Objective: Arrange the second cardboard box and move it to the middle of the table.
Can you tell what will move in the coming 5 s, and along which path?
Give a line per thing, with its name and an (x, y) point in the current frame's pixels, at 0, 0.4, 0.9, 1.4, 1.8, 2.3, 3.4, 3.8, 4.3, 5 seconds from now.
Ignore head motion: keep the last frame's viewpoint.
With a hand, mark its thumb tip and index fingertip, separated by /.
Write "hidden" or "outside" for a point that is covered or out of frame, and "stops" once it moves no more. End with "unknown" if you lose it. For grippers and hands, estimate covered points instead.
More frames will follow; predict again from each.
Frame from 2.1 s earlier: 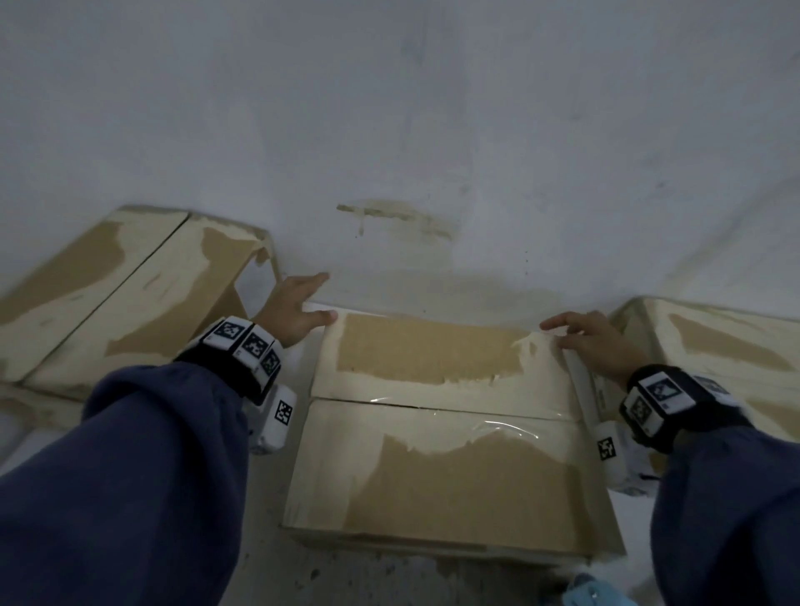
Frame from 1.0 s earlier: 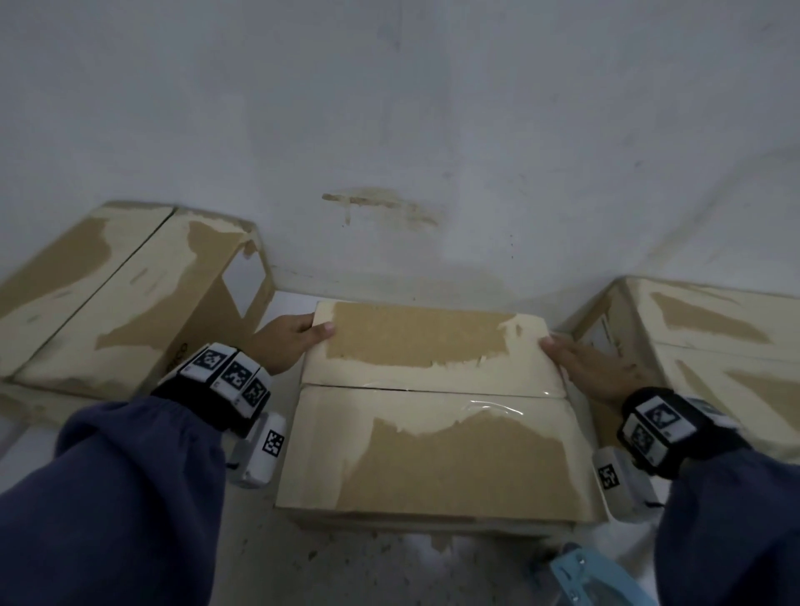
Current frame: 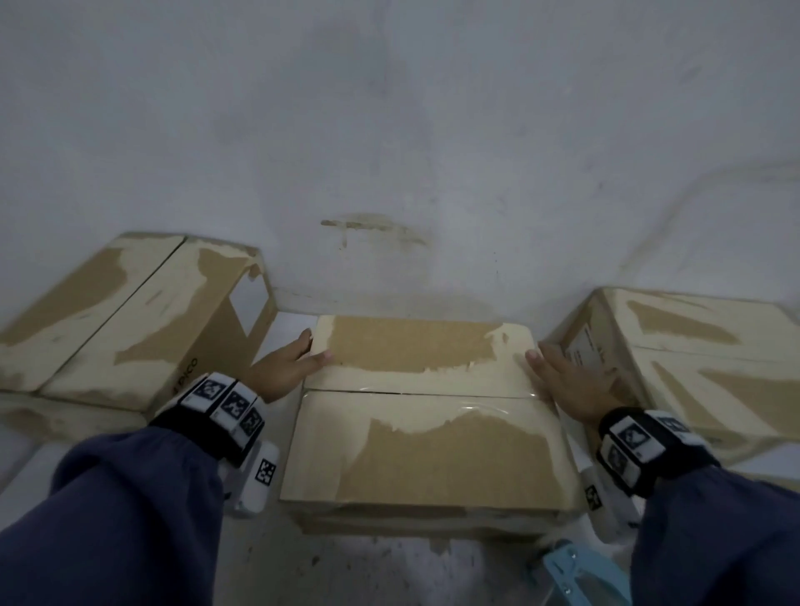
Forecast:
cardboard box with torn surface: (429, 421) (431, 411) (428, 369) (429, 371) (431, 378) stops
left hand: (333, 349)/(315, 328) (340, 375)/(322, 346) (330, 329)/(336, 319) (317, 389)/(311, 371) (314, 410)/(322, 415) (301, 415)/(316, 412) (295, 408)/(299, 419) (302, 395)/(318, 418) (307, 400)/(310, 393) (303, 412)/(303, 396)
right hand: (526, 348)/(529, 343) (536, 383)/(537, 364) (535, 339)/(520, 353) (535, 419)/(528, 391) (546, 455)/(534, 420) (536, 457)/(537, 445) (564, 453)/(575, 461) (567, 447)/(554, 445) (557, 446)/(542, 441) (547, 456)/(549, 440)

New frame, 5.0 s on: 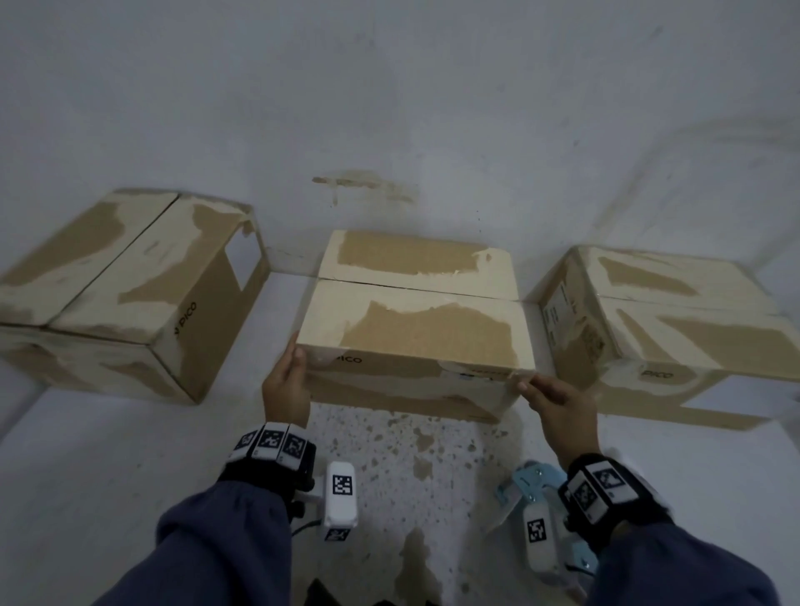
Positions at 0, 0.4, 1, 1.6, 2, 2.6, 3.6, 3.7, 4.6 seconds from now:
cardboard box with torn surface: (418, 324) (416, 325) (417, 327) (417, 337) (416, 336) (413, 334) (464, 323) (480, 317) (496, 310)
left hand: (296, 350)/(296, 339) (302, 351)/(301, 340) (323, 314)/(300, 296) (340, 306)/(312, 288) (350, 310)/(319, 278) (383, 324)/(358, 285) (434, 370)/(426, 285) (452, 360)/(444, 279) (349, 337)/(336, 271)
right hand: (520, 389)/(522, 375) (520, 390)/(521, 376) (525, 337)/(524, 329) (523, 320)/(520, 320) (508, 317)/(516, 298) (441, 333)/(459, 295) (480, 384)/(481, 317) (497, 373)/(496, 306) (368, 349)/(363, 312)

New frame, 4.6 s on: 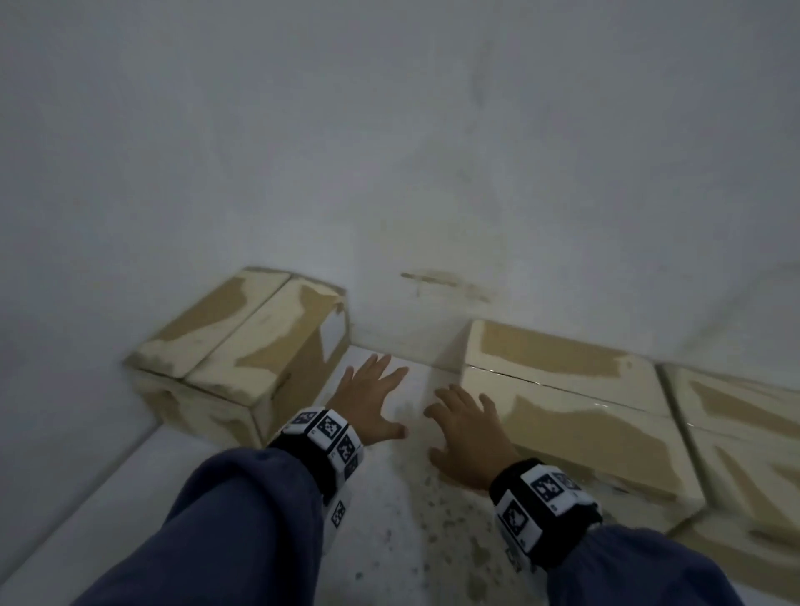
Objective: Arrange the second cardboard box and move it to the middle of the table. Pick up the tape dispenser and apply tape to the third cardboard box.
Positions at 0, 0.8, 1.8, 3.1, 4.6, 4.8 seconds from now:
cardboard box with torn surface: (244, 354) (258, 363) (318, 484) (332, 500) stops
light blue tape dispenser: outside outside outside (451, 375) (325, 372) (320, 376)
left hand: (418, 432)/(413, 364) (233, 450)/(252, 380) (423, 592)/(397, 508) (343, 369)/(376, 439) (258, 374)/(253, 377) (263, 385)/(247, 393)
right hand: (435, 447)/(433, 407) (282, 423)/(276, 383) outside/(631, 596) (453, 522)/(452, 487) (293, 426)/(305, 439) (289, 428)/(298, 444)

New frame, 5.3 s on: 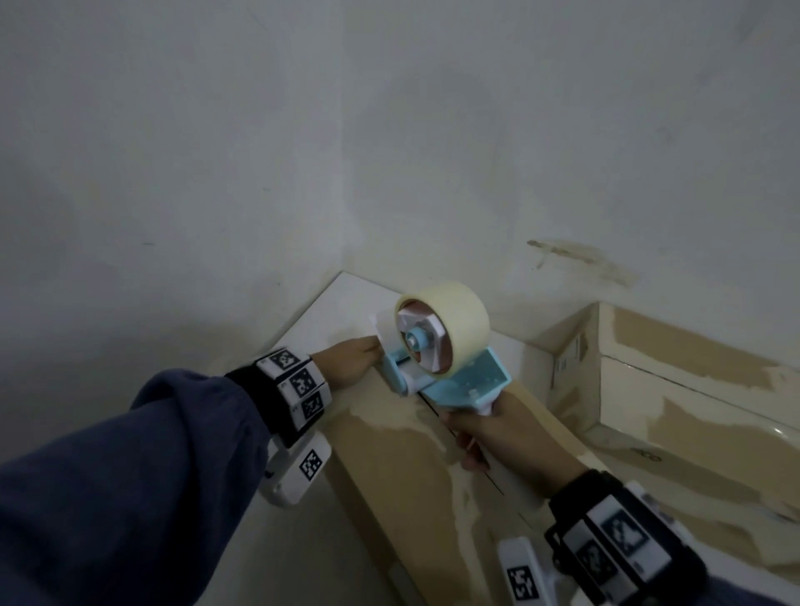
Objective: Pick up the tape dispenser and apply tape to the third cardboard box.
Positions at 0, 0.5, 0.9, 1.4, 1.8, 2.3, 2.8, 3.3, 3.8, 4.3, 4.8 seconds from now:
cardboard box with torn surface: (431, 481) (431, 481) (431, 481) (398, 403) (385, 396) (411, 401) (416, 396) (421, 390) (432, 401) (441, 444) (421, 456)
light blue tape dispenser: (445, 350) (437, 353) (556, 477) (499, 422) (519, 433) (588, 513) (624, 527) (585, 506) (603, 511) (650, 446) (551, 384)
left hand: (383, 349)/(388, 350) (372, 356)/(375, 354) (379, 355)/(381, 351) (525, 587)/(439, 445) (482, 512)/(421, 428) (477, 517)/(492, 426) (483, 494)/(505, 428) (500, 457)/(487, 402) (514, 458)/(476, 398) (450, 523)/(458, 433) (408, 408)/(401, 368)
right hand: (448, 415)/(454, 426) (448, 422)/(447, 424) (556, 553)/(563, 555) (505, 493)/(504, 501) (536, 521)/(540, 518) outside/(588, 599) outside/(626, 595) (590, 604)/(596, 590) (602, 604)/(620, 603) (630, 530)/(668, 550) (530, 471)/(558, 482)

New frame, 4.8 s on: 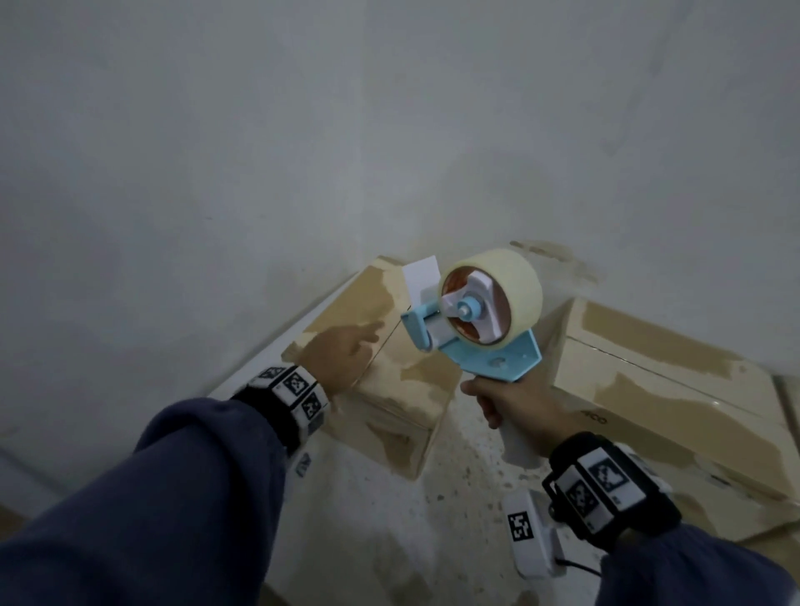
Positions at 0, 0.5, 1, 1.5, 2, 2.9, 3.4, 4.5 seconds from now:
cardboard box with torn surface: (381, 362) (361, 352) (361, 352) (361, 352) (361, 352) (384, 355) (408, 364) (433, 365)
light blue tape dispenser: (480, 316) (439, 318) (418, 332) (410, 368) (410, 382) (479, 405) (512, 435) (498, 444)
left hand: (382, 342)/(384, 321) (368, 299)/(393, 333) (320, 311)/(308, 323) (272, 338)/(281, 346) (285, 359)/(273, 381) (375, 379)/(309, 331) (383, 386)/(316, 327) (431, 418)/(407, 366)
right hand: (466, 386)/(481, 388) (431, 386)/(441, 382) (414, 397)/(427, 396) (408, 419)/(411, 408) (400, 421)/(413, 419) (485, 468)/(503, 470) (522, 493)/(534, 490) (518, 518)/(518, 503)

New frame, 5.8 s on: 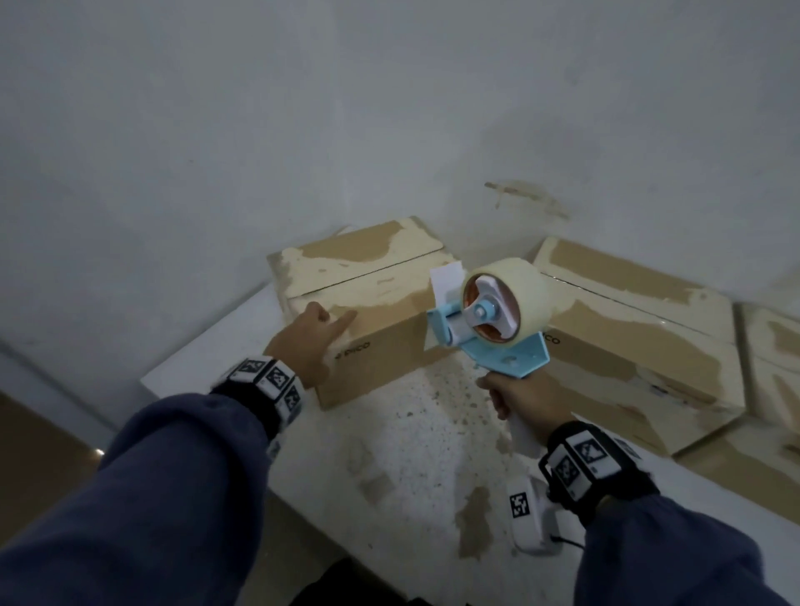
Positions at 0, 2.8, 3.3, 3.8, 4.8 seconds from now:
cardboard box with torn surface: (369, 306) (390, 321) (390, 321) (346, 293) (353, 295)
light blue tape dispenser: (494, 320) hidden (479, 294) (457, 253) (495, 305)
left hand: (325, 364)/(349, 313) (436, 239)/(444, 244) (448, 252)/(447, 235) (441, 343)/(425, 277) (449, 335)/(466, 303)

